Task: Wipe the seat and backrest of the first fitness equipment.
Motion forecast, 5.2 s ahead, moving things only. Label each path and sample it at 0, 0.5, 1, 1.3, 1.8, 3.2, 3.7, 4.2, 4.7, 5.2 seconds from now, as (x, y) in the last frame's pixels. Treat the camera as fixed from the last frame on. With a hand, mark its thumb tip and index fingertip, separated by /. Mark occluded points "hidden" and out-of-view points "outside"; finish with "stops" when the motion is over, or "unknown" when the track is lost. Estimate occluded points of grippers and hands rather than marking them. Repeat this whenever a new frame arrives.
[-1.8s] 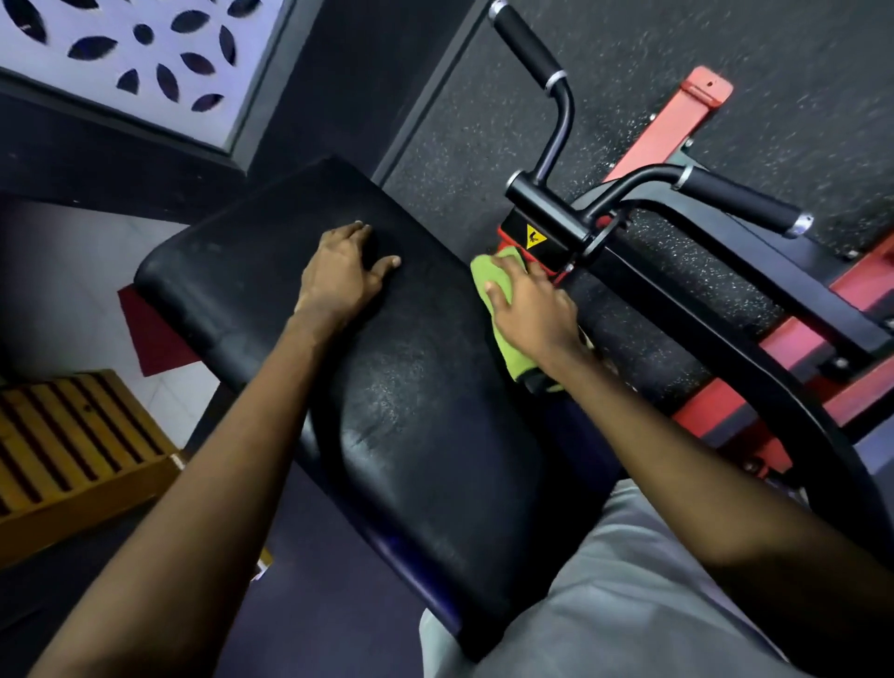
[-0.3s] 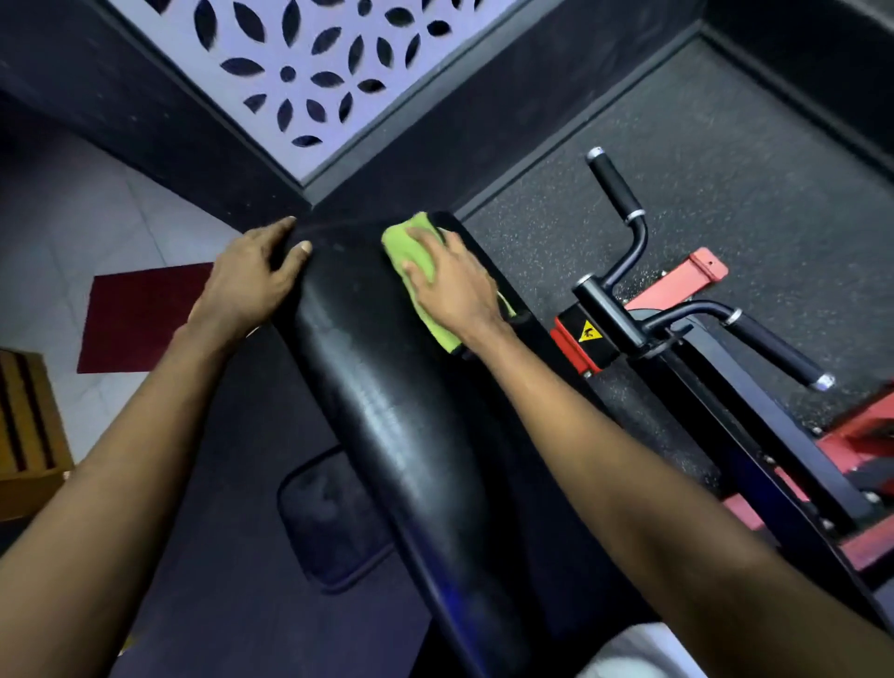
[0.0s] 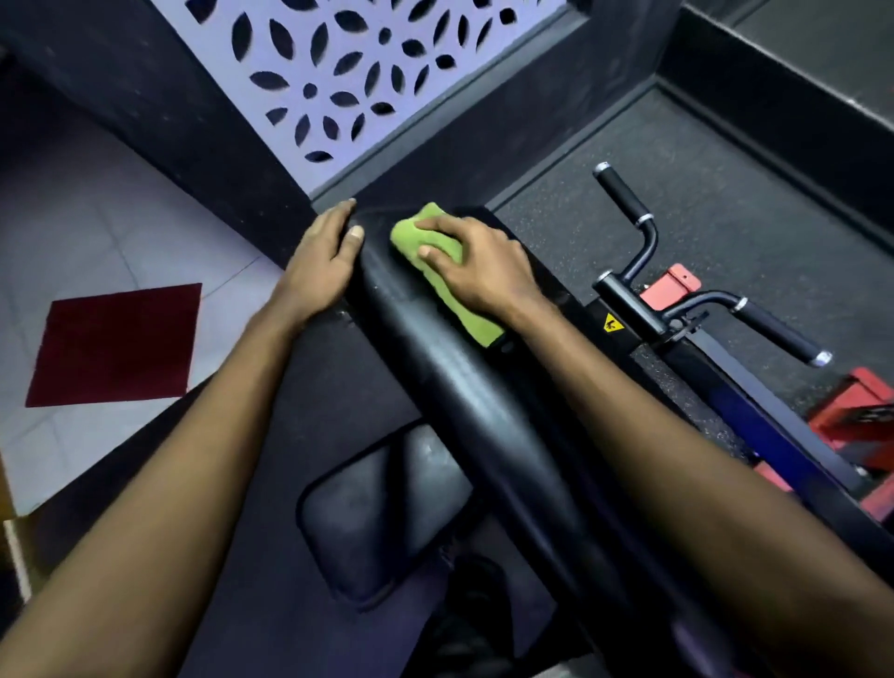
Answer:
green cleaning cloth with black trim: (444, 274) (408, 236) (380, 244) (368, 225) (381, 231) (442, 189) (445, 183) (452, 195) (364, 206) (313, 245)
left hand: (355, 230)/(349, 203) (343, 245)/(346, 221) (341, 249)/(342, 228) (326, 262)/(339, 230) (320, 269)/(330, 242) (324, 276)/(346, 251) (317, 270)/(347, 237) (324, 267)/(350, 241) (377, 214)/(407, 197) (384, 214)/(414, 208)
right hand: (424, 246)/(421, 219) (388, 219)/(396, 200) (360, 233)/(366, 205) (348, 217)/(365, 198) (358, 221)/(385, 217) (391, 200)/(410, 196) (401, 193)/(416, 194) (401, 196)/(415, 196) (349, 200)/(382, 193) (307, 257)/(314, 220)

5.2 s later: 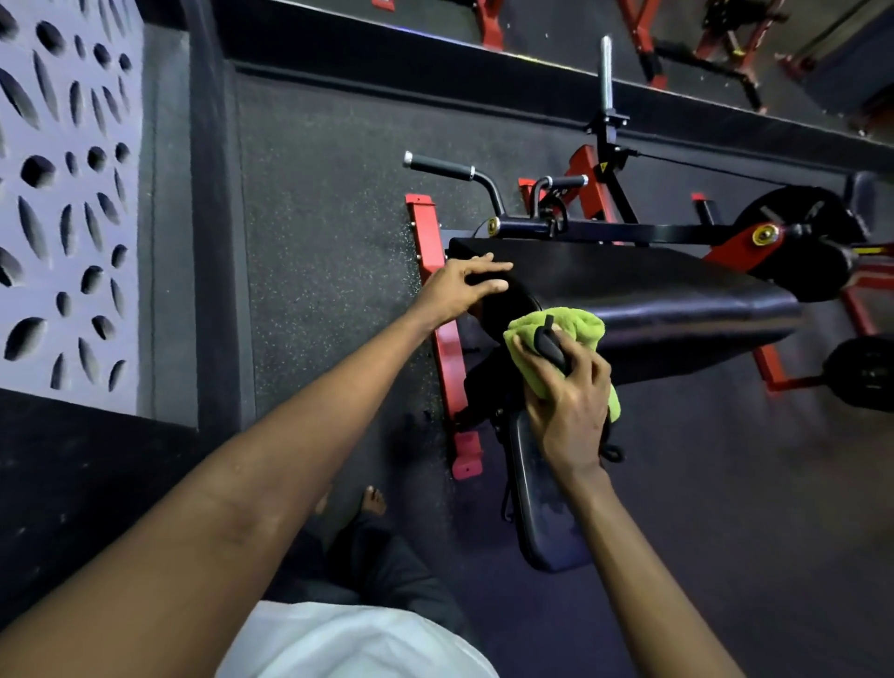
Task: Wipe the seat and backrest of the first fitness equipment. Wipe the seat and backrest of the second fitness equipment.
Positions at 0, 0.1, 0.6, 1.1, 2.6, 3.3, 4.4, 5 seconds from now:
green cleaning cloth with black trim: (556, 350) (556, 349) (532, 379) (505, 403) (479, 427) (545, 452) outside outside
left hand: (505, 291)/(508, 269) (507, 290)/(508, 268) (521, 310)/(521, 279) (518, 328)/(517, 278) (523, 362)/(517, 276) (546, 343)/(555, 294) outside outside
right hand: (531, 372)/(524, 339) (526, 365)/(522, 335) (505, 387)/(503, 368) (479, 419)/(473, 402) (446, 449)/(450, 411) (560, 426)/(574, 408) outside outside

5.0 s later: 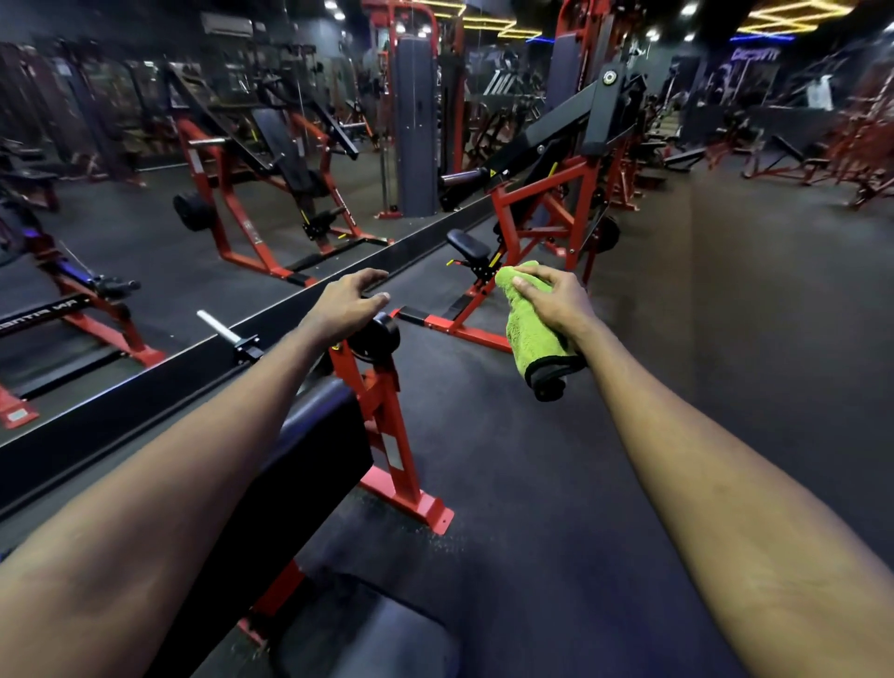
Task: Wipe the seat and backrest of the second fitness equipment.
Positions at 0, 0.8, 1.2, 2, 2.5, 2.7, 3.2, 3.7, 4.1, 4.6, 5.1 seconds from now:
green cleaning cloth with black trim: (535, 330) (564, 230) (544, 209) (467, 179) (443, 165) (431, 165) (425, 152) (428, 147) (427, 147) (446, 150) (457, 158)
left hand: (386, 298)/(387, 278) (476, 221)/(465, 214) (470, 200)/(465, 190) (424, 168)/(421, 161) (402, 156)/(399, 151) (395, 151)/(392, 147) (387, 145)/(388, 140) (388, 141)/(390, 138) (395, 140)/(399, 136) (417, 143)/(421, 140) (442, 149)/(447, 148)
right hand: (514, 279)/(517, 268) (549, 196)/(547, 192) (530, 182)/(528, 179) (459, 156)/(457, 155) (435, 146)/(433, 145) (423, 146)/(422, 146) (419, 135)/(420, 137) (424, 131)/(424, 132) (425, 133)/(427, 134) (447, 138)/(449, 139) (461, 147)/(464, 149)

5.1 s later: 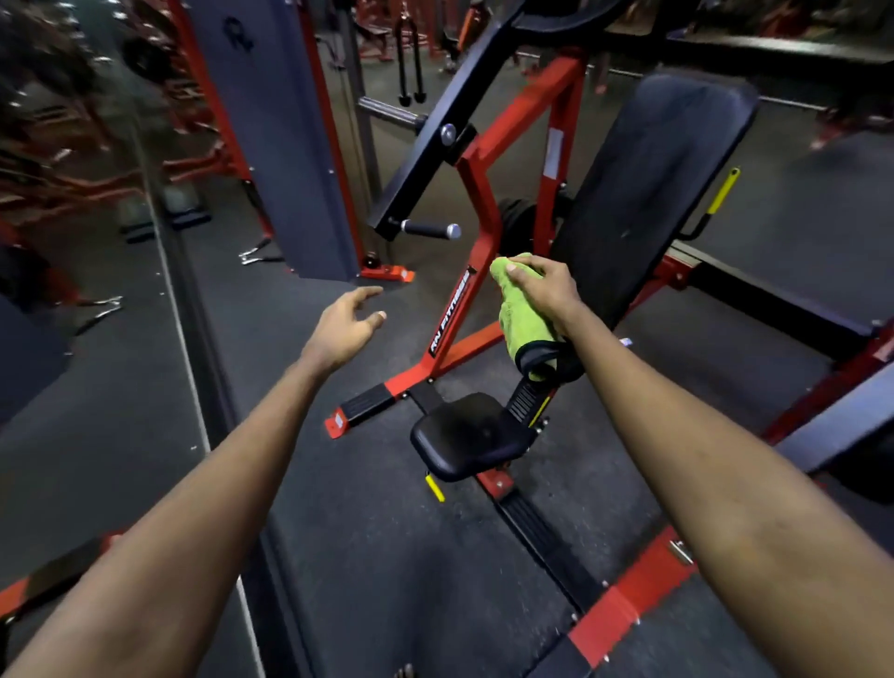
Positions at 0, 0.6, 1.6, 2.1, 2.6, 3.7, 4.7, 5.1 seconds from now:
green cleaning cloth with black trim: (528, 320) (512, 337) (454, 441) (445, 428) (445, 413) (438, 454) (458, 456) (481, 459)
left hand: (381, 315)/(381, 293) (418, 308)/(422, 294) (421, 434)/(420, 420) (413, 429)/(416, 421) (406, 423)/(416, 425) (420, 422)/(421, 425) (433, 411)/(432, 421) (437, 406)/(431, 416)
right hand: (505, 269)/(506, 266) (502, 302)/(506, 301) (446, 433)/(457, 421) (437, 421)/(443, 411) (434, 403)/(440, 399) (430, 468)/(423, 450) (462, 444)/(479, 438) (489, 441)/(504, 442)

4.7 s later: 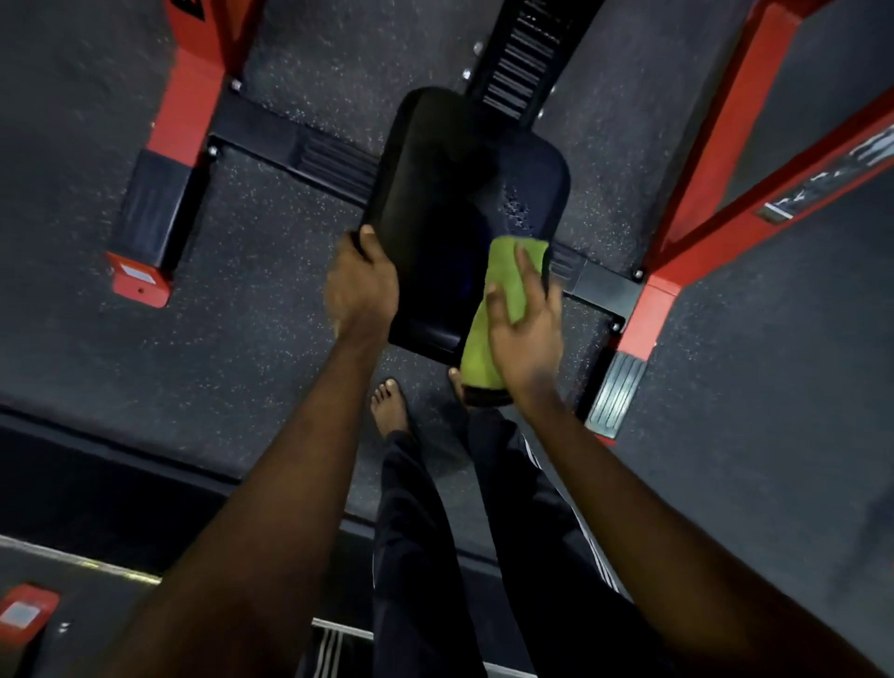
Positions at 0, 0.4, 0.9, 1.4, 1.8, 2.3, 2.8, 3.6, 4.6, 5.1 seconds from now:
green cleaning cloth with black trim: (500, 316) (529, 280) (535, 264) (540, 251) (534, 282) (517, 246) (459, 222) (416, 171) (441, 148) (493, 174)
left hand: (364, 230)/(365, 246) (363, 212)/(354, 232) (370, 211)/(352, 230) (372, 206)/(355, 220) (393, 184)/(360, 198) (384, 201)/(374, 203) (360, 210)/(371, 238) (354, 229)/(369, 229) (390, 151)/(388, 172) (397, 119)/(394, 142)
right hand: (494, 285)/(519, 248) (533, 235)/(555, 211) (543, 217)/(560, 192) (547, 207)/(566, 179) (534, 247)/(554, 212) (495, 228)/(495, 186) (424, 202)/(416, 165) (368, 167)/(351, 140) (403, 122)/(399, 88) (470, 133)/(476, 100)

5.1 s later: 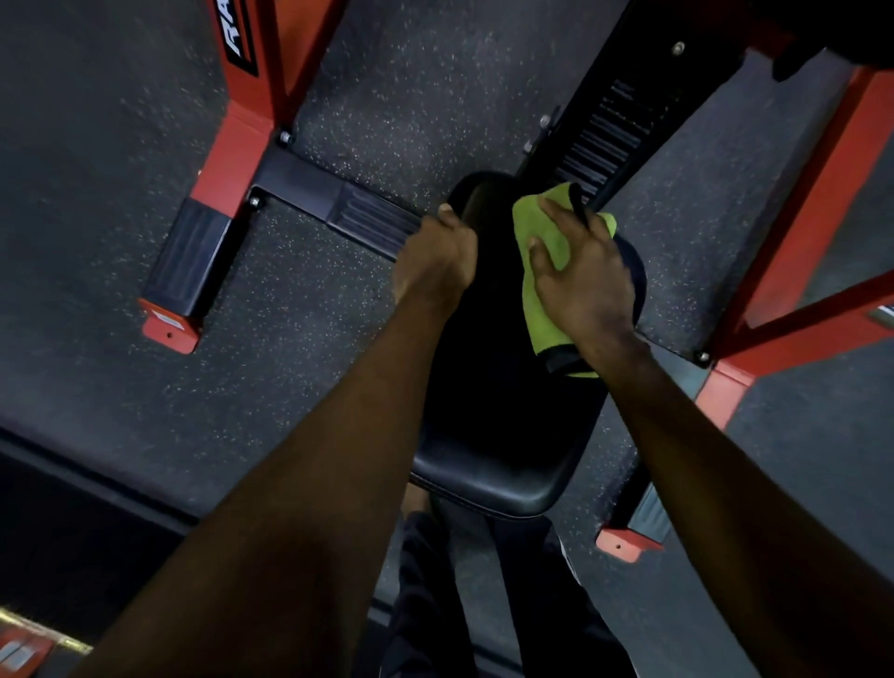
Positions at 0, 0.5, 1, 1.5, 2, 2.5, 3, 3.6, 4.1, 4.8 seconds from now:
green cleaning cloth with black trim: (555, 280) (538, 235) (549, 227) (618, 282) (615, 376) (595, 415) (573, 464) (558, 508) (501, 524) (464, 537)
left hand: (446, 212)/(440, 230) (482, 197)/(435, 191) (493, 206)/(455, 173) (491, 208)/(452, 177) (493, 208)/(453, 180) (420, 299)/(433, 330) (397, 343)/(414, 322) (378, 377)/(397, 348) (368, 436)/(377, 397) (374, 438)/(377, 411)
right hand: (531, 233)/(541, 193) (522, 200)/(524, 162) (529, 196)/(531, 158) (617, 227)/(633, 198) (623, 331)/(655, 300) (605, 372)/(631, 342) (592, 413)/(618, 379) (566, 472)/(600, 432) (483, 526)/(459, 505) (436, 541)/(412, 503)

